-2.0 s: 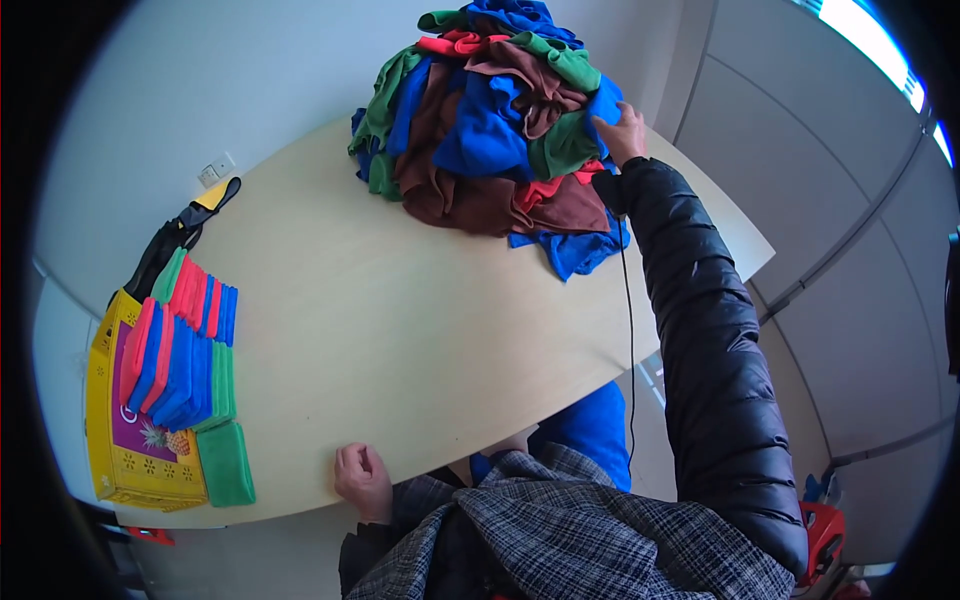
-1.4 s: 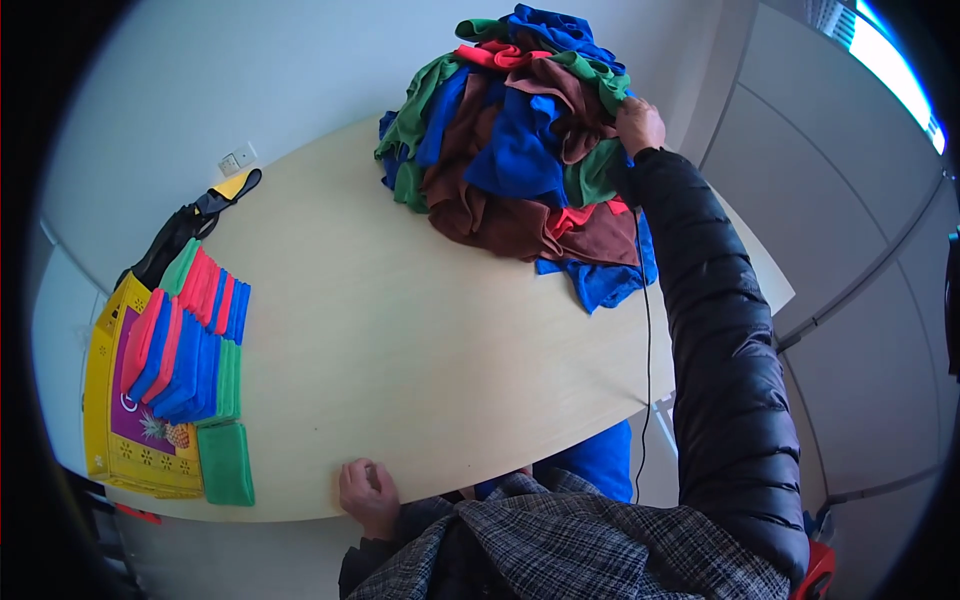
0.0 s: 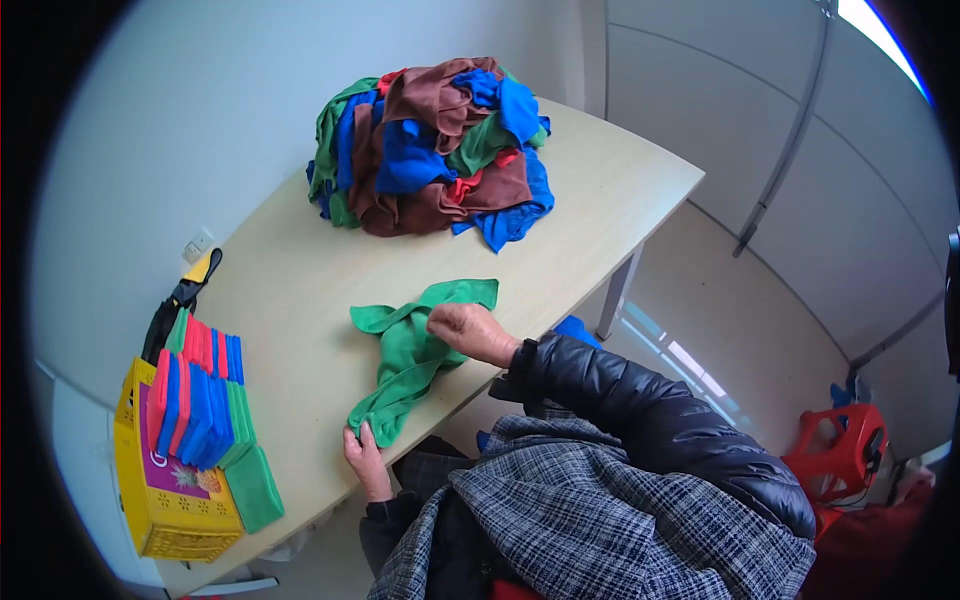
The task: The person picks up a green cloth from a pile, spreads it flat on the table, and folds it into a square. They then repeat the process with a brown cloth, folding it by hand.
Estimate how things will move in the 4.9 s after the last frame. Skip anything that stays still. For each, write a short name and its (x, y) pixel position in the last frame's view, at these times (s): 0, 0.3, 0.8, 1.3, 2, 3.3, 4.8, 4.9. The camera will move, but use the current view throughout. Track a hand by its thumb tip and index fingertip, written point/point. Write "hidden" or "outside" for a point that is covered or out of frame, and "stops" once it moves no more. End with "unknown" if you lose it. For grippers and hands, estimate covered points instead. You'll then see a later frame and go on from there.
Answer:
green cloth: (408, 348) (415, 349) (404, 373) (392, 380) (380, 373) (420, 390) (349, 397) (367, 386)
left hand: (363, 423)/(366, 424) (357, 427)/(359, 422) (329, 442)/(325, 432) (458, 404)/(439, 395) (335, 397)/(335, 398) (339, 353)/(339, 340) (177, 427)/(185, 414) (206, 405)/(211, 398)
right hand: (433, 333)/(433, 329) (461, 347)/(456, 334) (470, 331)/(467, 326) (464, 330)/(460, 322) (466, 320)/(461, 310) (544, 305)/(548, 300) (520, 200)/(516, 208) (518, 204)/(515, 210)

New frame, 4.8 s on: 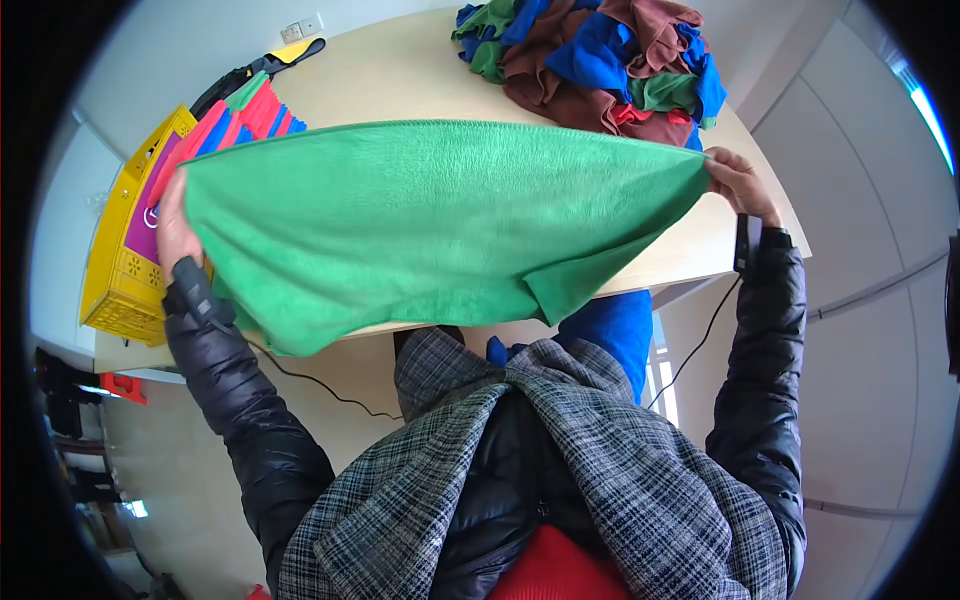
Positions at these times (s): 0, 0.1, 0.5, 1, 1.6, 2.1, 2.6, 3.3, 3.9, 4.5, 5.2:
green cloth: (435, 222) (451, 224) (450, 222) (458, 260) (442, 218) (467, 239) (488, 241) (456, 242) (479, 86) (510, 140) (475, 200)
left hand: (183, 171)/(202, 160) (232, 161)/(242, 156) (283, 130)/(288, 140) (461, 206)/(452, 211) (472, 238)/(469, 231) (432, 151)/(424, 153) (447, 154)/(439, 154) (421, 137)/(424, 136) (298, 16)/(313, 15) (348, 31)/(357, 32) (377, 208)/(379, 205)
right hand: (705, 157)/(696, 160) (690, 158)/(682, 161) (620, 140)/(616, 151) (472, 208)/(477, 221) (479, 227)/(480, 242) (485, 261)/(484, 265) (482, 290)/(480, 282) (524, 264)/(522, 259) (656, 61)/(652, 55) (677, 53)/(671, 50) (424, 292)/(421, 288)

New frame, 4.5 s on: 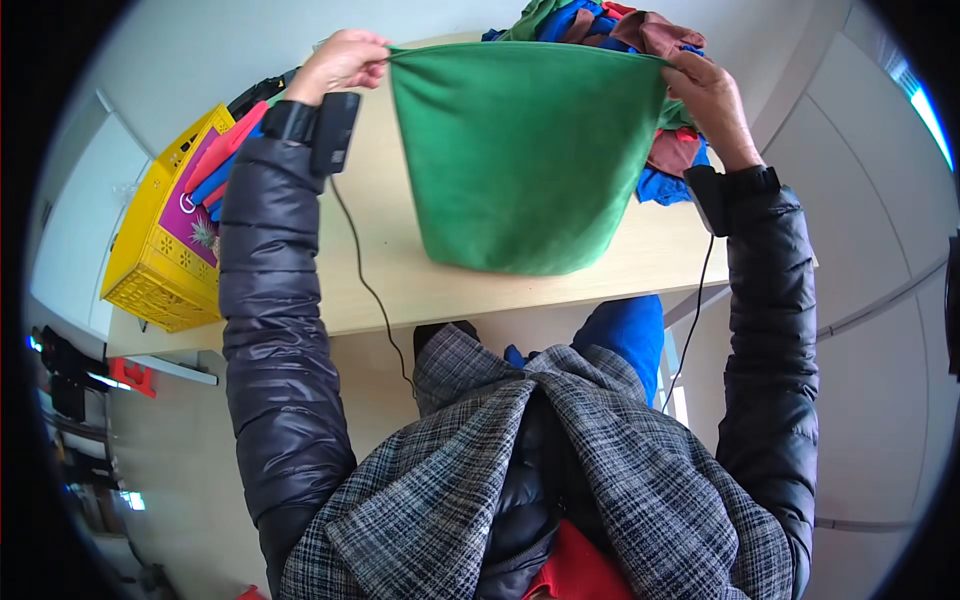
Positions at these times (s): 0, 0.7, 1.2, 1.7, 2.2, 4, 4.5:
green cloth: (525, 150) (493, 207) (477, 213) stops
left hand: (388, 48)/(394, 50) (403, 210)/(404, 208) (424, 310)/(420, 298) stops
right hand: (667, 73)/(663, 71) (443, 286)/(441, 283) (575, 201)/(580, 197) (573, 198)/(575, 204) (581, 227)/(587, 233) (587, 221)/(591, 227) (592, 225)/(595, 220)

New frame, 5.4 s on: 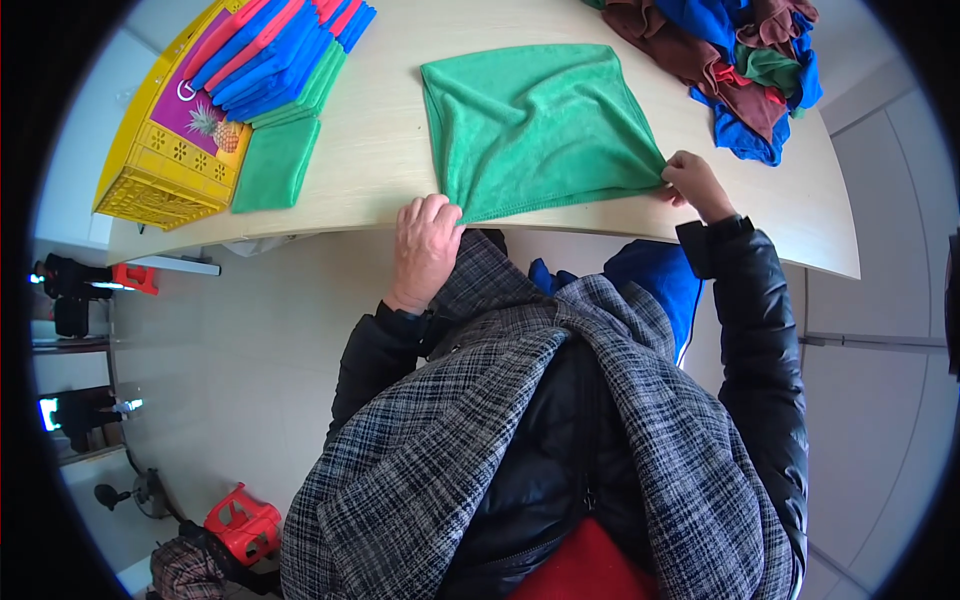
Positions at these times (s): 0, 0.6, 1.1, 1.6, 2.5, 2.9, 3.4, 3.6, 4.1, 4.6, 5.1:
green cloth: (537, 129) (558, 67) (546, 77) (573, 44) (540, 109) (538, 140) (537, 143) (535, 142) (525, 150) (536, 148) (535, 145)
left hand: (463, 230)/(456, 215) (360, 36)/(347, 30) (341, 14)/(332, 11) outside (413, 172)/(416, 164) (419, 219)/(419, 213) (479, 138)/(471, 102) (453, 118)/(437, 89) (484, 98)/(471, 72) (485, 101)/(467, 75) (484, 177)/(473, 137)
right hand: (665, 173)/(664, 174) (770, 43)/(749, 19) (741, 42)/(729, 33) (782, 10)/(765, 3) (660, 177)/(655, 167) (668, 216)/(664, 208) (569, 174)/(583, 137) (589, 178)/(603, 139) (538, 98)/(555, 70) (591, 96)/(614, 75) unknown

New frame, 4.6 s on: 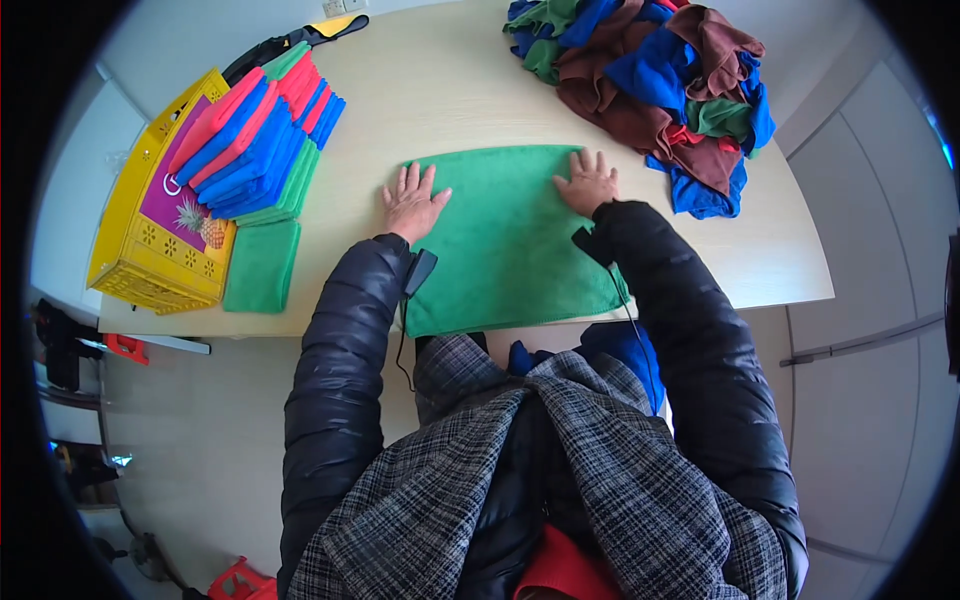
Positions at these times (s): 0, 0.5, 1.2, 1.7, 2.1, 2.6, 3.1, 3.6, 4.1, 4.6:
green cloth: (504, 237) (502, 238) (503, 242) (499, 242) (498, 240) (505, 237) (501, 237) (507, 239) (498, 260) (484, 232)
left hand: (451, 198)/(432, 171) (457, 277)/(443, 238) (464, 250)/(453, 212) (465, 204)/(454, 171) (454, 182)/(442, 157) (425, 214)/(411, 182) (443, 309)/(432, 266) (414, 324)/(425, 305) (399, 333)/(400, 318) (399, 215)/(395, 217)

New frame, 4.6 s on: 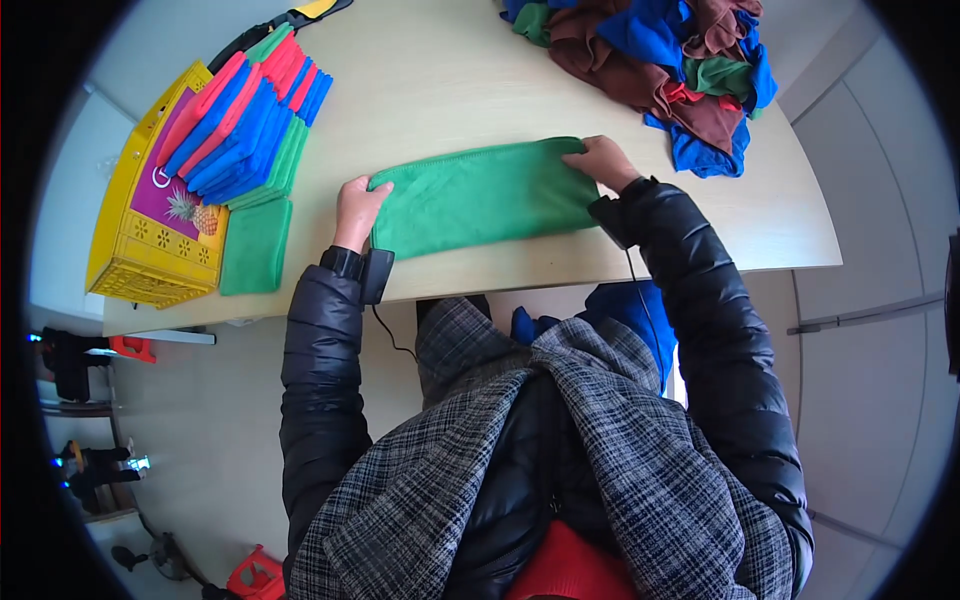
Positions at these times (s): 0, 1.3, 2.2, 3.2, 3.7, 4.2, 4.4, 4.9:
left hand: (391, 183)/(387, 186) (382, 246)/(370, 227) (426, 232)/(407, 201) (425, 211)/(404, 186) (529, 526)/(528, 501) (597, 485)/(585, 461) (610, 509)/(602, 483) (409, 222)/(390, 240)
right hand: (564, 157)/(575, 160) (602, 213)/(607, 185) unknown

